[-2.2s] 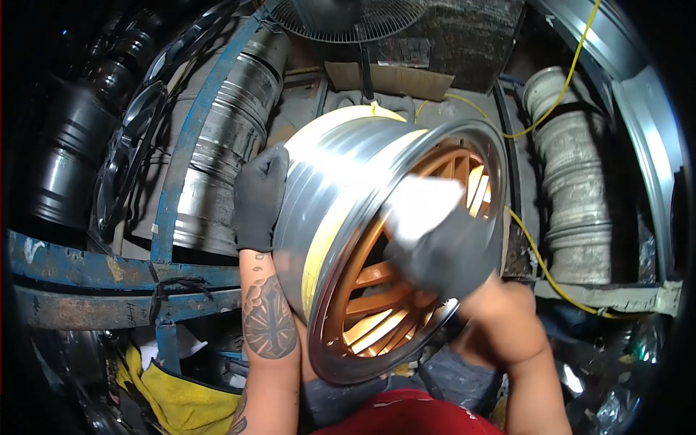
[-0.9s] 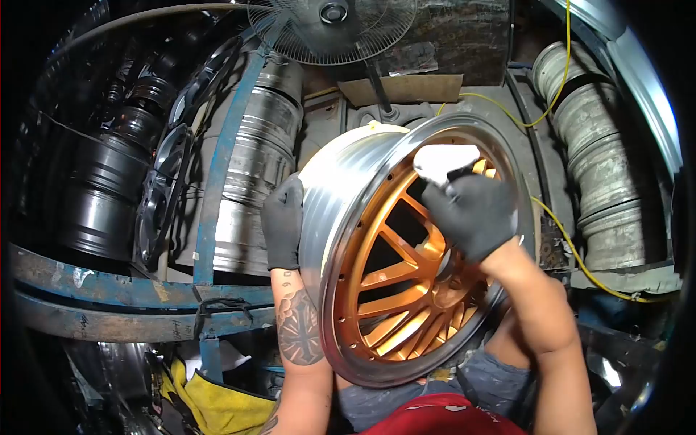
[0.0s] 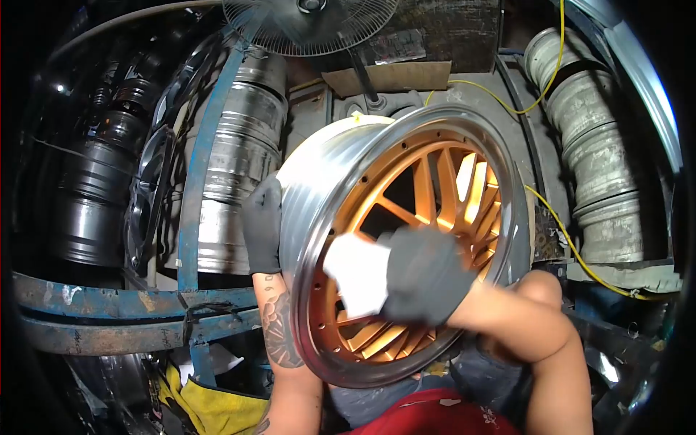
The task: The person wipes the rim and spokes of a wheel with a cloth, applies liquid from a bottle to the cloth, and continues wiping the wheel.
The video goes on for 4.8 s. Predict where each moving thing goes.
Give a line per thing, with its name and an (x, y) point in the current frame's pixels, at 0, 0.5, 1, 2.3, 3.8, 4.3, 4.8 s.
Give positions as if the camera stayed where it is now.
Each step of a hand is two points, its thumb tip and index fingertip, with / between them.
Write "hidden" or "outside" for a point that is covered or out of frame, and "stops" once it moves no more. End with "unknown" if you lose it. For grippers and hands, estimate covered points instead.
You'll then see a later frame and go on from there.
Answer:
white cloth: (358, 273) (433, 149) (370, 266) (371, 276) (367, 288) (445, 156) (353, 288)
right hand: (382, 273)/(383, 261) (399, 223)/(418, 210) (385, 258)/(386, 245) (388, 282)/(393, 272) (384, 278)/(393, 263) (394, 273)/(396, 250) (388, 278)/(389, 257)

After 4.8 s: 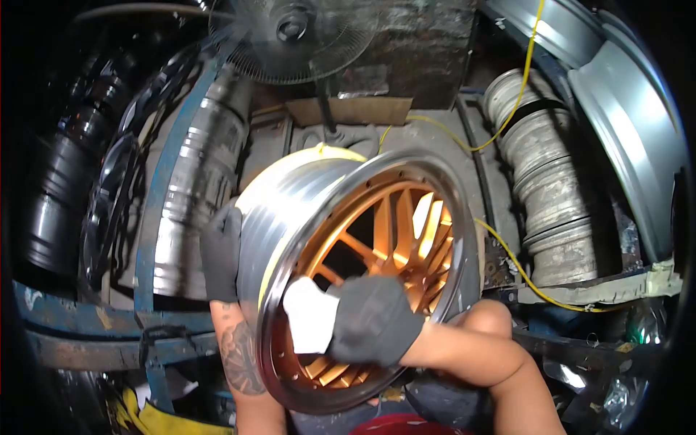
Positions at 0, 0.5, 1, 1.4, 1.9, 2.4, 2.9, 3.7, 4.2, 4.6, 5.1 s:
copper-spoked wheel with silver rim: (357, 274) (347, 275) (343, 276) (340, 274) (347, 275) (357, 277) (354, 273) (335, 270) (355, 265) (350, 275) (343, 260)
white cloth: (311, 315) (365, 220) (331, 298) (365, 221) (376, 203) (372, 215) (333, 247) (390, 197) (444, 140) (365, 191) (362, 382)
left hand: (237, 212)/(238, 207) (235, 211)/(237, 207) (237, 211)/(240, 207) (235, 213)/(235, 205) (236, 213)/(240, 208) (240, 213)/(246, 206) (236, 210)/(240, 208) (225, 233)/(230, 234) (233, 229)/(232, 225) (230, 231)/(237, 232) (228, 235)/(237, 236)
right hand: (344, 306)/(345, 287) (326, 314)/(328, 293) (334, 309)/(342, 298) (329, 301)/(321, 284) (346, 309)/(343, 302) (358, 272)/(372, 256) (332, 286)/(350, 283) (379, 166)/(382, 172) (404, 159)/(400, 156) (333, 243)/(319, 220) (350, 380)/(329, 371)

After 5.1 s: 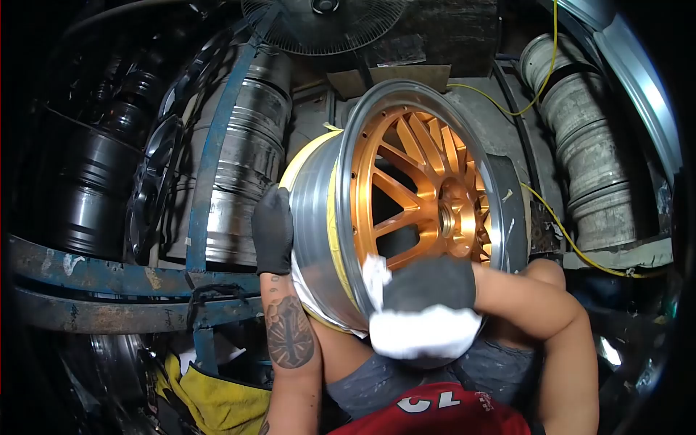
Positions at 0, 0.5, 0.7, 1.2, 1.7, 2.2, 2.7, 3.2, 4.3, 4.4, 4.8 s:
copper-spoked wheel with silver rim: (397, 212) (403, 227) (403, 216) (392, 220) (381, 223) (384, 221) (391, 228) (397, 231) (403, 230) (408, 229) (406, 236)
white cloth: (419, 326) (414, 143) (394, 326) (446, 153) (424, 184) (437, 169) (426, 163) (415, 146) (487, 182) (475, 193) (475, 181)
left hand: (284, 191)/(291, 193) (284, 194)/(289, 190) (282, 194)/(288, 193) (284, 195)/(293, 193) (277, 201)/(287, 202) (275, 202)/(288, 206) (282, 195)/(290, 198) (288, 191)/(291, 185) (281, 194)/(288, 201) stops
right hand: (407, 324)/(386, 314) (392, 198)/(375, 193) (408, 329)/(370, 320) (440, 173)/(444, 180) (434, 210)/(443, 204) (440, 195)/(444, 185) (420, 180)/(427, 182) (404, 163)/(415, 166) (484, 146)/(470, 148) (476, 149)/(462, 153) (488, 138)/(467, 133)

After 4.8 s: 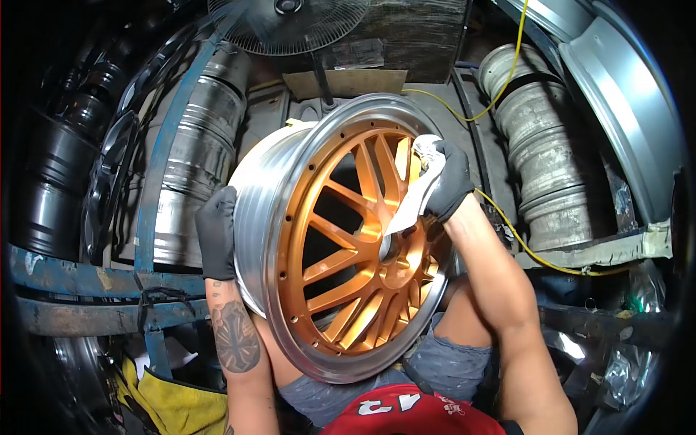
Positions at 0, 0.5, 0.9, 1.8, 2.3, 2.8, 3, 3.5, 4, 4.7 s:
copper-spoked wheel with silver rim: (346, 237) (339, 222) (322, 227) (323, 211) (332, 209) (316, 234) (316, 235) (321, 230) (325, 234) (347, 248)
white cloth: (419, 183) (417, 180) (412, 151) (409, 156) (397, 177) (406, 159) (392, 165) (369, 151) (395, 163) (439, 139)
left hand: (225, 190)/(238, 200) (234, 184)/(241, 190) (227, 173)/(229, 171) (223, 187)/(227, 190) (226, 182)/(229, 190) (232, 179)/(231, 176) (233, 174)/(234, 173) (236, 169)/(231, 165) (236, 168)/(237, 173) (226, 176)/(226, 158)
right hand: (433, 141)/(412, 135) (431, 125)/(412, 122) (419, 143)/(404, 123) (425, 126)/(419, 121) (394, 153)/(388, 153) (419, 110)/(397, 100) (416, 119)/(402, 92) (388, 97)/(374, 77) (453, 89)/(417, 74) (505, 80)/(439, 49)

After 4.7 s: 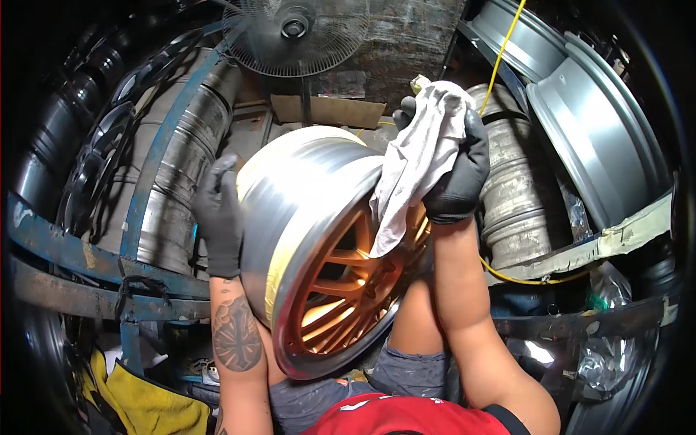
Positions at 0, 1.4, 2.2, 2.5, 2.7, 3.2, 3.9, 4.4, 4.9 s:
copper-spoked wheel with silver rim: (332, 250) (317, 253) stops
white cloth: (419, 158) (214, 208) (212, 227) (206, 215) (202, 218) (218, 235) (214, 221) (203, 220) (147, 241)
left hand: (229, 174)/(231, 159) (158, 183)/(170, 169) (191, 198)/(194, 195) (166, 192)/(170, 176) (159, 197)/(154, 174) (177, 193)/(178, 181) (158, 193)/(162, 180) (145, 195)/(156, 188) (152, 217)/(162, 200)
right hand: (472, 115)/(427, 90) (171, 143)/(181, 149) (217, 165)/(201, 163) (218, 156)/(198, 158) (213, 165)/(197, 167) (187, 175)/(201, 168) (182, 188)/(196, 161) (169, 190)/(173, 187) (167, 275)/(162, 261)

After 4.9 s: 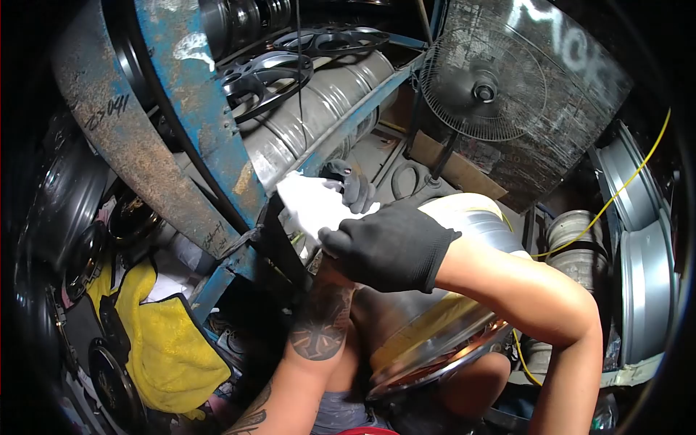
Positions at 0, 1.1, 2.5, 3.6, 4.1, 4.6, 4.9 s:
white cloth: (318, 207) (388, 224) (408, 217) (437, 235) (434, 237) (436, 239) (440, 230)
dark bottle with gray lid: hidden hidden hidden hidden hidden (280, 379) (259, 353)
left hand: (322, 185)/(343, 177) (333, 161)/(342, 159) (401, 180)/(399, 164) (255, 337)/(256, 333) (234, 385)/(224, 382) (282, 407)/(263, 365) (283, 384)/(253, 337)
right hand: (347, 260)/(345, 242) (403, 192)/(400, 186) (413, 171)/(394, 156) (413, 212)/(393, 207) (411, 218)/(394, 209) (409, 221)/(393, 209) (420, 214)/(406, 203)

